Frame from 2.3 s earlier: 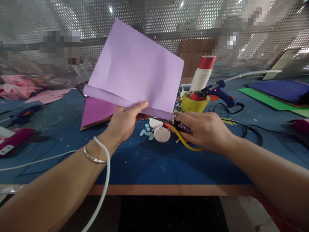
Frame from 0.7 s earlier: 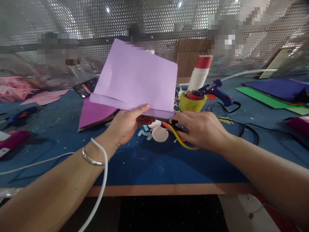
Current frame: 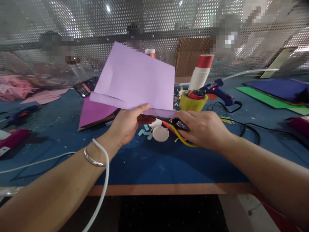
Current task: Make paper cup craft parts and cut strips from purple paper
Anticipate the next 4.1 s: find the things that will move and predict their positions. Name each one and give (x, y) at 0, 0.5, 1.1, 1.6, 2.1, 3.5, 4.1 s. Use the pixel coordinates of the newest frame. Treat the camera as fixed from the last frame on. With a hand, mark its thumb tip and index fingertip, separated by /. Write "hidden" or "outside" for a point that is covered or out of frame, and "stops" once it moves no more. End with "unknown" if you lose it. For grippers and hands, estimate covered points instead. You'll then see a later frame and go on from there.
light purple paper sheet: (137, 82) (134, 84) (140, 86) (141, 86) (141, 85) (147, 91) (146, 91)
left hand: (152, 103)/(151, 101) (152, 105)/(150, 103) (155, 108)/(154, 105) (155, 108)/(156, 106) (155, 108)/(155, 105) (150, 105)/(151, 105) (150, 105)/(150, 105)
right hand: (177, 126)/(176, 121) (171, 126)/(175, 114) (169, 127)/(174, 114) (168, 127)/(173, 115) (173, 125)/(172, 113) (172, 124)/(174, 110) (169, 125)/(172, 110)

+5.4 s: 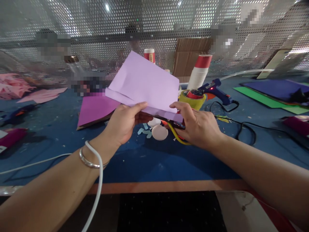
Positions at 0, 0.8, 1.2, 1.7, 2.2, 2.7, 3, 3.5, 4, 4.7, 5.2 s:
light purple paper sheet: (145, 86) (142, 82) (142, 85) (143, 84) (143, 83) (145, 85) (146, 86) (146, 85) (141, 81) (143, 84) (144, 85)
left hand: (149, 102)/(149, 101) (145, 98)/(147, 102) (146, 100)/(147, 103) (145, 101)/(149, 105) (145, 99)/(149, 102) (146, 101)/(149, 102) (146, 101)/(150, 101) (147, 102)/(151, 105) (143, 97)/(147, 102) (144, 99)/(149, 102) (145, 100)/(149, 102)
right hand: (169, 122)/(171, 107) (172, 120)/(172, 108) (173, 119)/(173, 110) (171, 121)/(171, 111) (168, 124)/(170, 112) (168, 124)/(169, 114) (167, 124)/(169, 114) (169, 123)/(171, 116) (170, 120)/(173, 112) (171, 122)/(172, 114) (174, 120)/(173, 115)

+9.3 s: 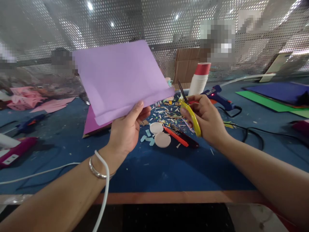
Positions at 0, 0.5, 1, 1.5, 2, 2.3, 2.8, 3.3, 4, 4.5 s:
light purple paper sheet: (122, 81) (128, 54) (150, 76) (155, 74) (154, 85) (152, 85) (161, 68) (150, 64) (159, 74) (158, 76)
yellow-handled scissors: (187, 108) (193, 101) (185, 108) (172, 126) (175, 116) (174, 122) (175, 130) stops
left hand: (147, 100)/(143, 102) (157, 106)/(156, 110) (158, 110)/(157, 116) (147, 117)/(145, 117) (160, 112)/(160, 108) (151, 106)/(151, 109) (140, 98)/(140, 106) (139, 98)/(139, 104) (149, 104)/(146, 112) (149, 106)/(148, 113)
right hand: (178, 111)/(186, 103) (182, 103)/(190, 99) (179, 113)/(186, 101) (170, 129)/(169, 117) (170, 124)/(173, 111) (169, 130)/(171, 119) (170, 135)/(170, 130) (168, 137)/(169, 131) (166, 134)/(167, 130) (167, 133)/(171, 133)

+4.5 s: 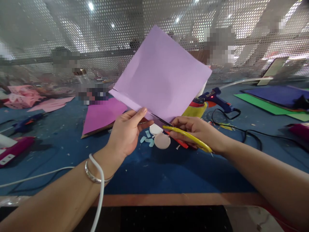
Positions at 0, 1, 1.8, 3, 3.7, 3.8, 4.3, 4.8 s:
light purple paper sheet: (160, 78) (163, 80) (165, 87) (169, 88) (171, 87) (168, 90) (169, 90) (175, 87)
left hand: (150, 107)/(148, 114) (156, 114)/(153, 116) (158, 116)/(154, 118) (163, 120)/(159, 120) (156, 114)/(155, 117) (156, 113)/(155, 116) (162, 117)/(160, 118) (165, 119)/(163, 122)

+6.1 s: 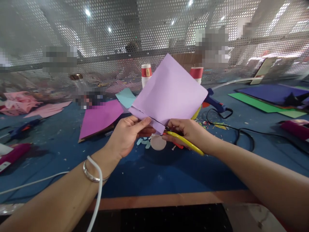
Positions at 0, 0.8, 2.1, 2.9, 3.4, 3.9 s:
light purple paper sheet: (168, 94) (170, 92) (181, 88) (184, 89) (188, 85) (189, 83)

